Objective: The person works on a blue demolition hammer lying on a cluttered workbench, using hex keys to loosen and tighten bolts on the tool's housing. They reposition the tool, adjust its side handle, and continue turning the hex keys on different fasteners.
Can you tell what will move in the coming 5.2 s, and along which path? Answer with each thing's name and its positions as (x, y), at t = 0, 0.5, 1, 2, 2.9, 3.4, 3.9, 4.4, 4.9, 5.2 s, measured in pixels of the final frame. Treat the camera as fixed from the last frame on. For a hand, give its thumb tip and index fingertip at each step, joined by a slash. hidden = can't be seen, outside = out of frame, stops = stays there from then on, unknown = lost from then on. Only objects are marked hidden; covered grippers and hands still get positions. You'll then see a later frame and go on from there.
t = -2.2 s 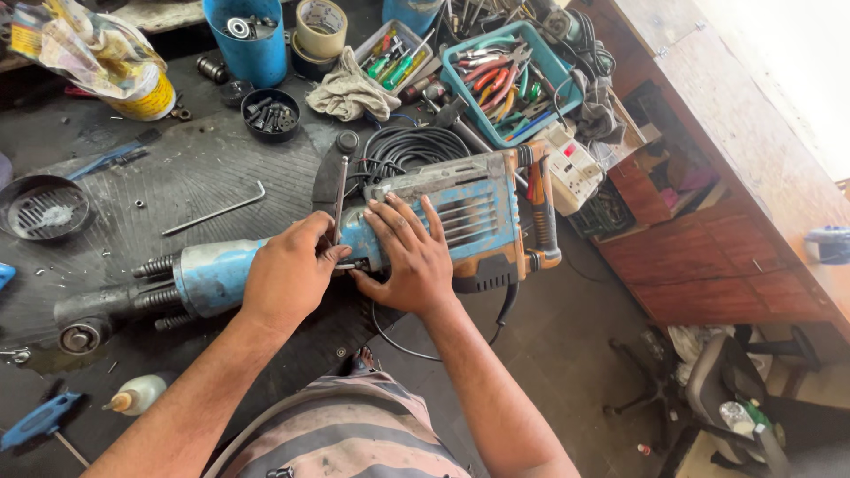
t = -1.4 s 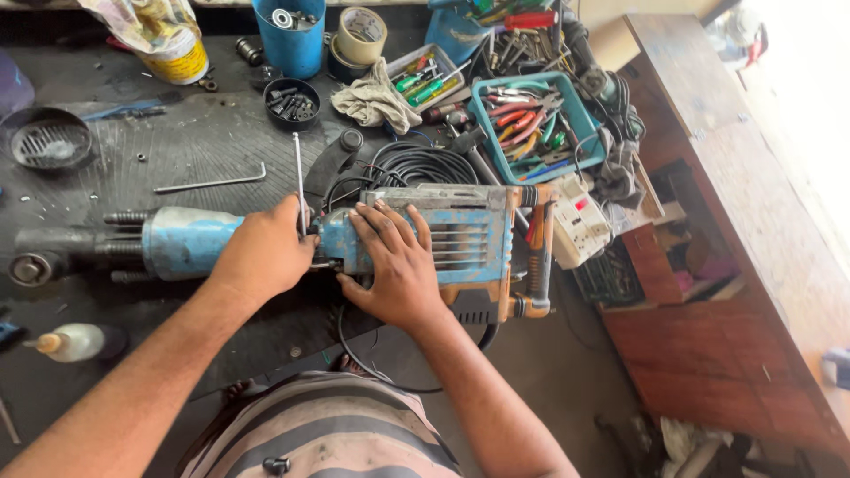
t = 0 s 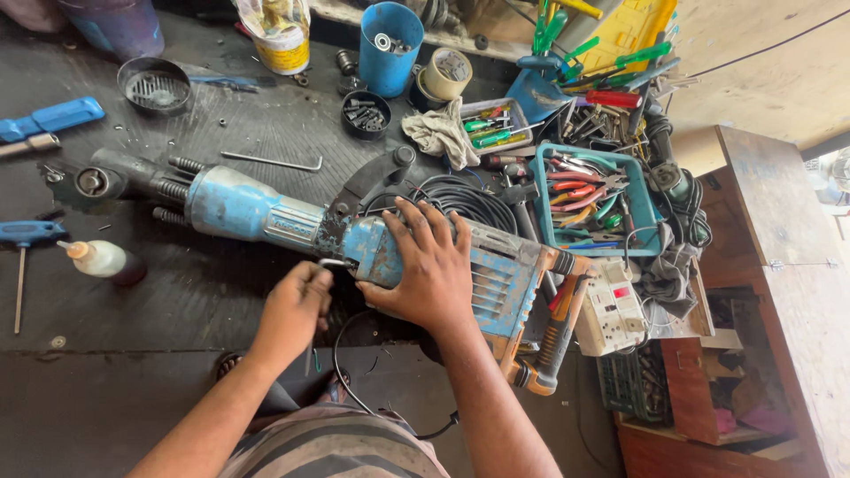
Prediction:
long silver L-shaped hex key: (315, 308) (272, 306) (317, 336) (341, 242) (351, 206) (354, 207) (323, 319) (324, 310) (294, 304) (356, 208)
left hand: (326, 270)/(329, 278) (297, 312)/(306, 295) (320, 312)/(328, 270) (324, 288)/(327, 271) (337, 265)/(330, 233) (338, 279)/(349, 193) (319, 257)/(363, 190) (317, 289)/(336, 280) (300, 272)/(330, 257) (335, 266)/(338, 236)
right hand: (365, 287)/(389, 212) (364, 287)/(387, 211) (365, 286)/(387, 221) (340, 239)/(359, 209) (357, 164)/(371, 148) (362, 161)/(370, 149) (280, 401)/(295, 358) (316, 366)/(306, 344) (286, 341)/(264, 331) (370, 179)/(381, 141)

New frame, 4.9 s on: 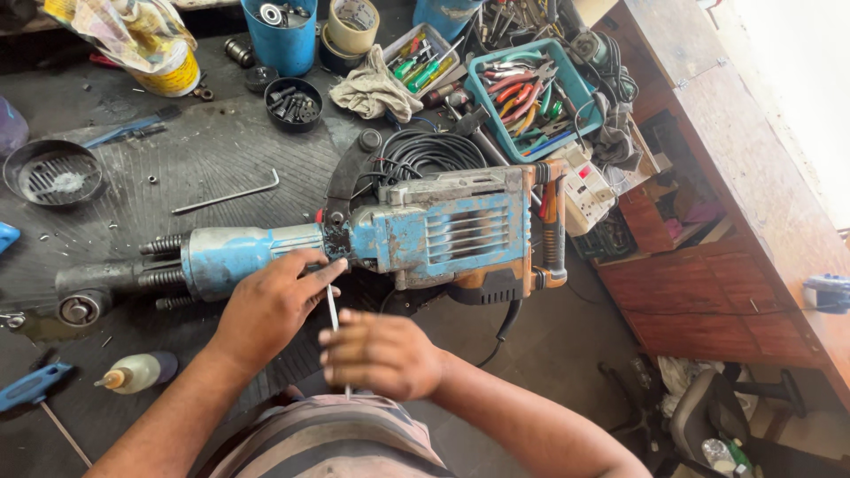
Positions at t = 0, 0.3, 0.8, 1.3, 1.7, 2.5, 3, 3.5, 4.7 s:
long silver L-shaped hex key: (336, 325) (342, 213) (335, 212) (362, 314) (351, 320) (347, 319) (337, 223) (336, 212) (345, 313)
left hand: (319, 293)/(340, 267) (347, 273)/(336, 245) (355, 278)/(330, 246) (339, 277)/(335, 220) (341, 294)/(360, 275) (317, 289)/(326, 271) (345, 265)/(339, 234) (351, 262)/(335, 239) (328, 296)/(340, 285)
right hand: (349, 359)/(330, 363) (344, 180)/(336, 138) (326, 177)/(313, 134) (362, 346)/(358, 331) (373, 368)/(354, 368) (363, 386)/(348, 358) (335, 190)/(324, 146) (329, 179)/(316, 146) (375, 358)/(357, 354)

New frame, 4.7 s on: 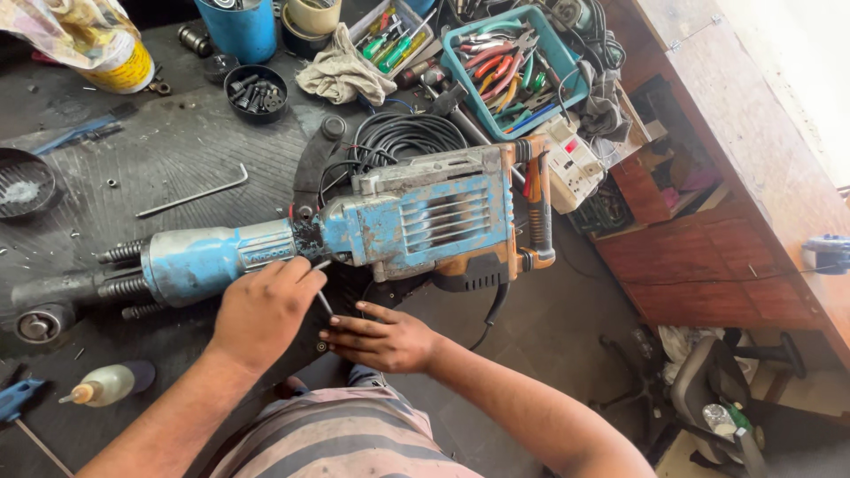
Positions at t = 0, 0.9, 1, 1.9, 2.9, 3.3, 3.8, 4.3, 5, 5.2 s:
long silver L-shaped hex key: (327, 307) (310, 210) (312, 209) (303, 211) (334, 310) (311, 316) (308, 206) (306, 197) (334, 309) (333, 306)
left hand: (306, 291)/(317, 279) (321, 261)/(311, 234) (322, 257)/(308, 236) (321, 266)/(305, 225) (311, 297)/(330, 276) (301, 297)/(310, 277) (328, 270)/(312, 242) (341, 267)/(301, 238) (319, 294)/(331, 273) (313, 293)/(324, 281)
right hand: (362, 349)/(344, 347) (303, 141)/(278, 148) (306, 141)/(281, 151) (276, 138)/(253, 149) (370, 362)/(343, 359) (337, 378)/(317, 378) (300, 158)/(284, 129) (289, 140)/(272, 117) (354, 362)/(329, 355) (362, 352)/(333, 347)

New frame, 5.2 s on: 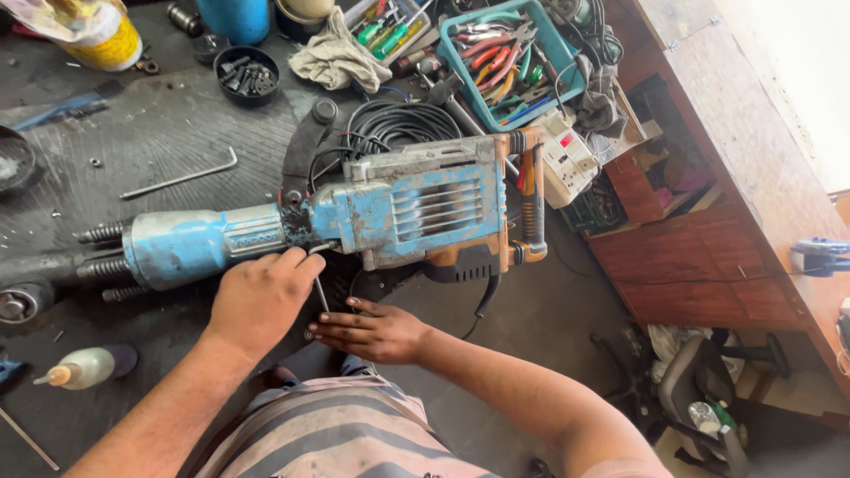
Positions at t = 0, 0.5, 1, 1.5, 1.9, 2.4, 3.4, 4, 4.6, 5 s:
long silver L-shaped hex key: (321, 295) (303, 284) (290, 191) (285, 187) (286, 191) (291, 205) (286, 182) (278, 198) (287, 232) (316, 266)
left hand: (302, 280)/(313, 269) (291, 288)/(306, 254) (306, 250)/(290, 241) (307, 251)/(290, 240) (307, 255)/(289, 246) (307, 260)/(295, 253) (306, 252)/(293, 242) (298, 248)/(302, 245) (303, 254)/(299, 247) (312, 274)/(306, 258)
right hand: (351, 342)/(322, 336) (317, 313)/(296, 301) (269, 151)/(256, 129) (260, 142)/(251, 126) (262, 148)/(251, 132) (256, 156)/(252, 128) (252, 125)/(245, 113) (244, 151)/(234, 133) (271, 221)/(255, 201) (309, 273)/(300, 267)

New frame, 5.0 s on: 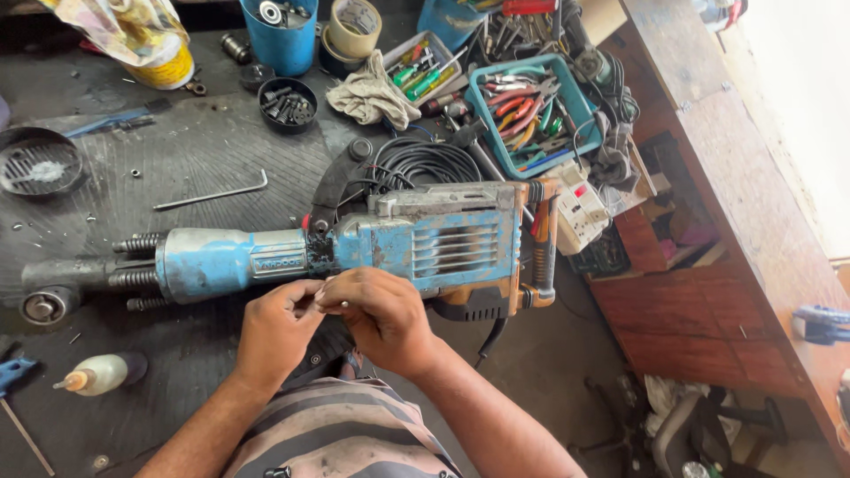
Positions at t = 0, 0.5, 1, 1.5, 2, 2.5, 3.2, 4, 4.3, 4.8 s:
long silver L-shaped hex key: (335, 295) (342, 335) (335, 327) (308, 327) (323, 235) (320, 221) (326, 233) (319, 324) (338, 280) (325, 221)
left hand: (328, 300)/(323, 283) (316, 304)/(316, 285) (340, 330)/(348, 304) (302, 300)/(322, 292) (326, 296)/(323, 277) (336, 284)/(318, 286) (327, 289)/(317, 284) (308, 312)/(313, 295) (321, 308)/(330, 276) (326, 283)/(322, 277)
right hand: (332, 305)/(325, 299) (318, 387)/(339, 360) (356, 384)/(338, 377) (336, 373)/(315, 372) (327, 204)/(322, 180) (316, 181)/(309, 160) (323, 210)/(320, 208) (348, 375)/(328, 374) (357, 280)/(345, 252) (316, 170)/(306, 159)

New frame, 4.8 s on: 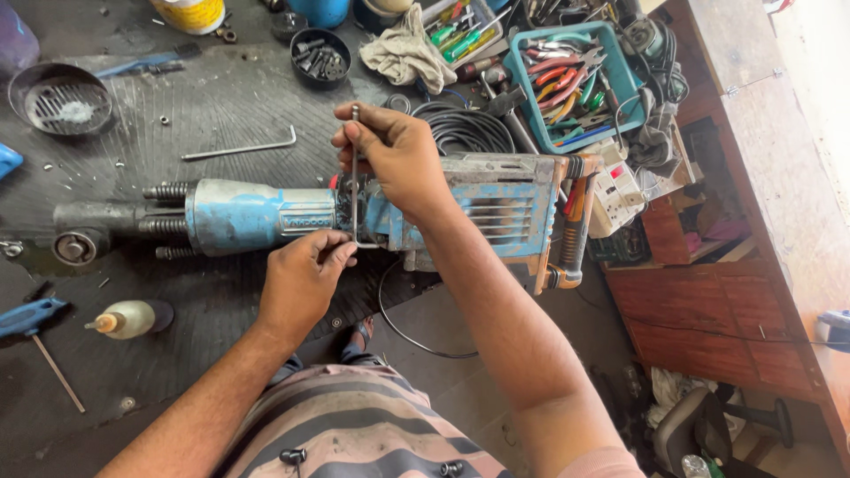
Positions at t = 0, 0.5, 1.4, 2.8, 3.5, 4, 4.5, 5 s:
long silver L-shaped hex key: (355, 182) (350, 180) (369, 291) (360, 185) (346, 175) (351, 174) (365, 314) (348, 291)
left hand: (352, 246)/(348, 239) (349, 246)/(345, 243) (351, 275)/(359, 229) (361, 250)/(351, 249) (362, 244)/(340, 251) (363, 243)/(337, 246) (353, 266)/(367, 242) (335, 276)/(343, 265)
right hand: (350, 126)/(339, 114) (340, 127)/(329, 115) (359, 325)/(360, 293) (359, 145)/(347, 126) (341, 129)/(332, 110) (345, 125)/(336, 103) (365, 345)/(355, 337) (372, 335)/(351, 328)

